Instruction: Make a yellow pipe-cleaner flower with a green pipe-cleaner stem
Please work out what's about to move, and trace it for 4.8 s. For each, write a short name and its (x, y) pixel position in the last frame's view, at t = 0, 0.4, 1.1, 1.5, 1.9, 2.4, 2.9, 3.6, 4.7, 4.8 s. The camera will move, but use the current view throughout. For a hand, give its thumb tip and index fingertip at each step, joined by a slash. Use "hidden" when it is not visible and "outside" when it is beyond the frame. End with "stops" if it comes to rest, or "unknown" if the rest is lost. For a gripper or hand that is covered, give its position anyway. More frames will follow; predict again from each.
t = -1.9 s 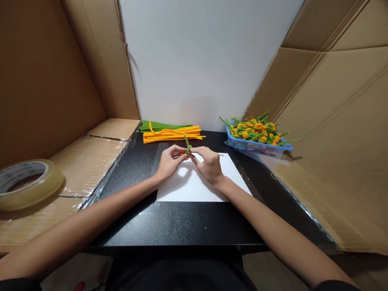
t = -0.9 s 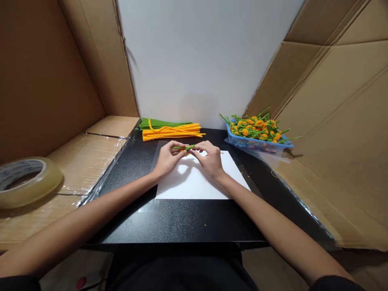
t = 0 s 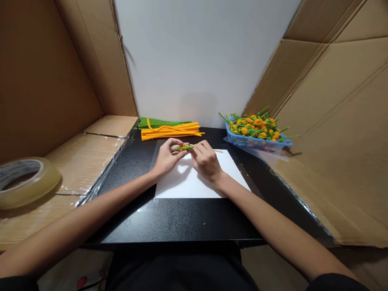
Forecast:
left hand: (190, 152)/(182, 145) (190, 152)/(183, 148) (186, 154)/(192, 149) (181, 158)/(190, 158) (187, 155)/(185, 154) (188, 151)/(182, 153) (188, 151)/(183, 149) (187, 151)/(184, 152) (189, 152)/(184, 148) (189, 153)/(185, 148)
right hand: (191, 150)/(187, 152) (190, 148)/(188, 150) (191, 147)/(190, 145) (189, 148)/(190, 146) (188, 149)/(188, 146) (190, 146)/(188, 145) (188, 149)/(188, 145) (188, 148)/(188, 148) (188, 151)/(186, 151) (188, 153)/(187, 152)

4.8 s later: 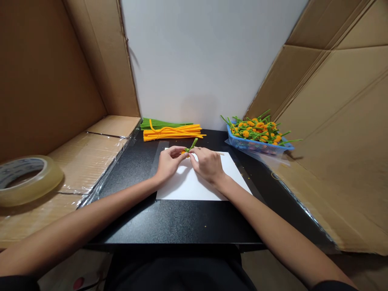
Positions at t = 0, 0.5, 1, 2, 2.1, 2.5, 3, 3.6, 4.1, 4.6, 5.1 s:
left hand: (191, 155)/(187, 150) (189, 154)/(187, 144) (187, 155)/(189, 149) (189, 153)/(186, 147) (190, 154)/(188, 148) (190, 156)/(188, 150) (191, 156)/(188, 150) (191, 158)/(191, 152) (195, 160)/(195, 154) (190, 157)/(187, 152) (192, 157)/(187, 154)

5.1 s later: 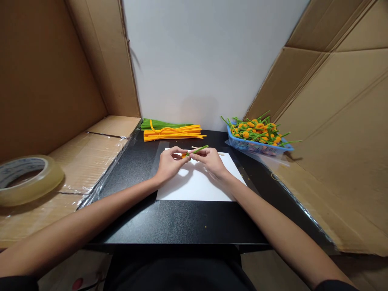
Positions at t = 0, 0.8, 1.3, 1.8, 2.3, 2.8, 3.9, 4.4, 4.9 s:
left hand: (192, 158)/(188, 154) (191, 151)/(187, 153) (193, 155)/(190, 158) (188, 151)/(187, 151) (189, 152)/(187, 155) (188, 149)/(185, 149) (192, 155)/(188, 149) (193, 158)/(194, 152) (194, 159)/(193, 155)

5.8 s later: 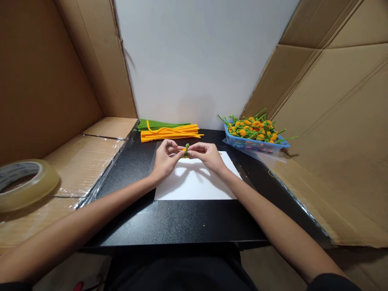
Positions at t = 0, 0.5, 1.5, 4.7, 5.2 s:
left hand: (188, 151)/(176, 147) (188, 154)/(178, 150) (190, 156)/(182, 147) (157, 134)/(156, 137) (159, 133)/(158, 135)

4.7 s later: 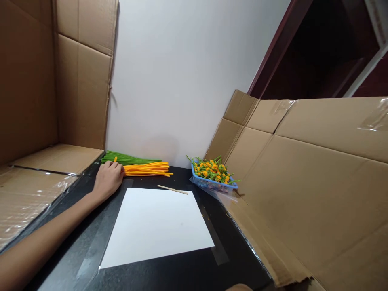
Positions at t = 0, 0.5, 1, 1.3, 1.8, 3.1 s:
yellow pipe cleaner: (138, 165) (142, 167) (142, 167) (174, 162) (178, 175) (157, 196)
left hand: (124, 171)/(123, 173) (128, 170)/(126, 172) (129, 169)/(130, 170) (152, 172)/(154, 172) (156, 186)/(153, 191) (150, 199)/(150, 202)

